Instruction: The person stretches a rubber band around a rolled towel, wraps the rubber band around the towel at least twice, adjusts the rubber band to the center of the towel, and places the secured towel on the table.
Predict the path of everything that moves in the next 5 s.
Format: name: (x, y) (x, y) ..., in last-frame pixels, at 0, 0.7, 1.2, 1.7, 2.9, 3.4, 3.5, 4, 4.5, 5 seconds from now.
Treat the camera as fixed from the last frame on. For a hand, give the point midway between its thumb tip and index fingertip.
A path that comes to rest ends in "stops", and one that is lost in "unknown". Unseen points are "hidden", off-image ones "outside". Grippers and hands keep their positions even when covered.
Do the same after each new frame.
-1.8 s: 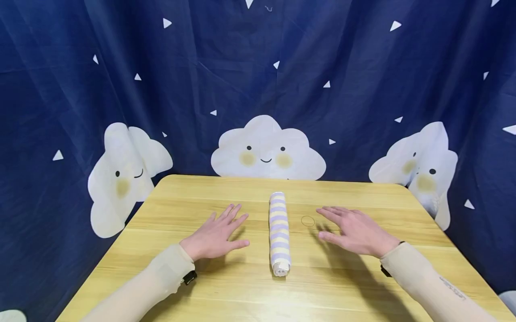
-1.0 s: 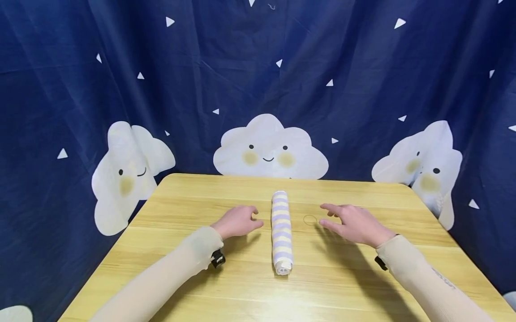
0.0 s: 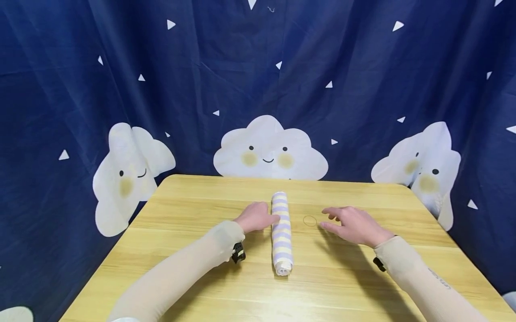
left hand: (272, 220) (281, 222) (282, 223) (284, 226) (287, 228) (284, 227) (284, 226) (281, 226) stops

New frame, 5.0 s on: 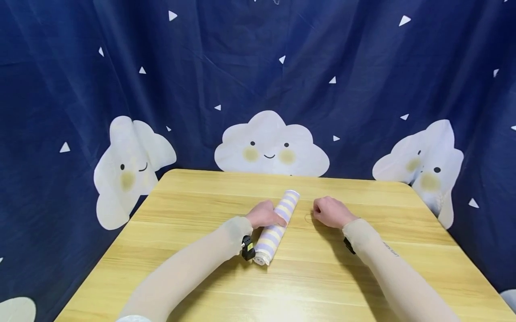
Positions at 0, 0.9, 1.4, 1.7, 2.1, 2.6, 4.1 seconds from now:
purple and yellow striped rolled towel: (277, 227) (274, 224) (274, 222) (275, 220) (275, 217) (276, 216) (276, 221)
thin rubber band: (313, 215) hidden hidden hidden hidden hidden (318, 203)
left hand: (279, 222) (278, 217) (279, 214) (279, 212) (279, 211) (281, 212) (280, 221)
right hand: (316, 214) (318, 216) (320, 216) (324, 218) (326, 219) (322, 225) (314, 203)

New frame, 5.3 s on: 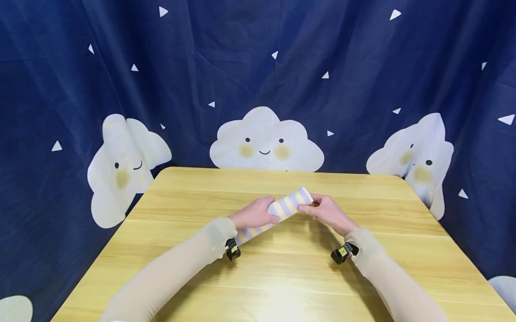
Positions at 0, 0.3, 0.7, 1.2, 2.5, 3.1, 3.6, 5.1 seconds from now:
thin rubber band: (312, 202) hidden hidden hidden hidden (304, 195) (301, 194) (299, 196)
left hand: (277, 217) (280, 216) (288, 210) (289, 213) (305, 203) (302, 198) (295, 195) (288, 202)
right hand: (298, 204) (300, 200) (298, 201) (294, 201) (295, 211) (293, 209) (294, 205) (310, 205)

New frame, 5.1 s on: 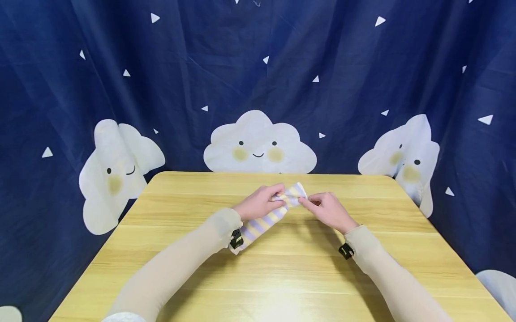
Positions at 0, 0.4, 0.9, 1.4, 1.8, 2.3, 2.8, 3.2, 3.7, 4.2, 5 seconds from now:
purple and yellow striped rolled towel: (268, 218) (267, 216) (274, 215) (273, 213) (276, 214) (276, 214) (281, 211) (287, 209) (290, 212) (281, 215) (281, 217)
thin rubber band: (292, 197) (294, 201) (296, 199) (290, 194) (289, 192) (289, 190) (290, 185) (292, 179) (293, 181) (288, 188) (291, 193)
left hand: (281, 203) (277, 197) (282, 194) (279, 190) (280, 191) (279, 193) (281, 187) (281, 181) (282, 182) (279, 188) (287, 195)
right hand: (304, 206) (310, 207) (302, 216) (296, 212) (293, 199) (304, 178) (307, 179) (304, 181) (302, 187) (297, 186) (297, 186)

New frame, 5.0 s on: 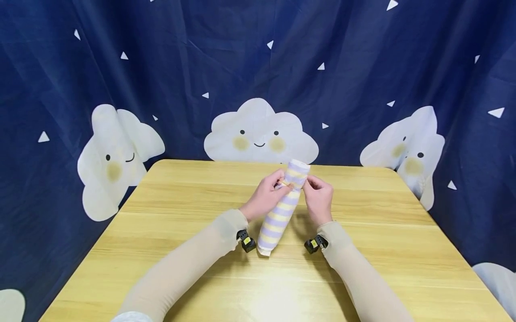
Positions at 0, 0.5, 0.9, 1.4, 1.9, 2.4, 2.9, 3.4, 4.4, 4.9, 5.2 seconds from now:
purple and yellow striped rolled towel: (283, 208) (284, 209) (285, 209) (278, 212) (276, 209) (276, 209) (277, 207) (273, 210) (269, 203) (267, 205) (266, 207)
left hand: (289, 187) (289, 184) (286, 181) (290, 182) (281, 176) (283, 180) (286, 185) (282, 178) (284, 187) (287, 194) (286, 196)
right hand: (300, 178) (304, 181) (302, 184) (295, 189) (290, 189) (292, 185) (299, 183) (290, 181) (290, 173) (285, 179) (281, 186)

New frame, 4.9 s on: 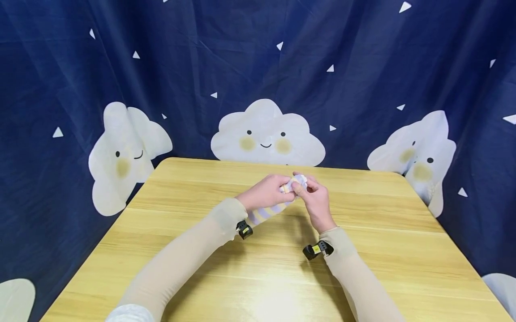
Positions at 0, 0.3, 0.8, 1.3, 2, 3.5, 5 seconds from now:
purple and yellow striped rolled towel: (272, 206) (272, 208) (272, 224) (272, 234) (279, 234) (284, 207) (281, 200)
thin rubber band: hidden hidden (291, 193) (290, 199) (293, 196) (303, 182) (295, 174)
left hand: (294, 196) (292, 198) (290, 188) (298, 190) (297, 184) (297, 192) (293, 174)
right hand: (291, 180) (288, 188) (290, 190) (289, 195) (290, 191) (306, 169) (307, 170)

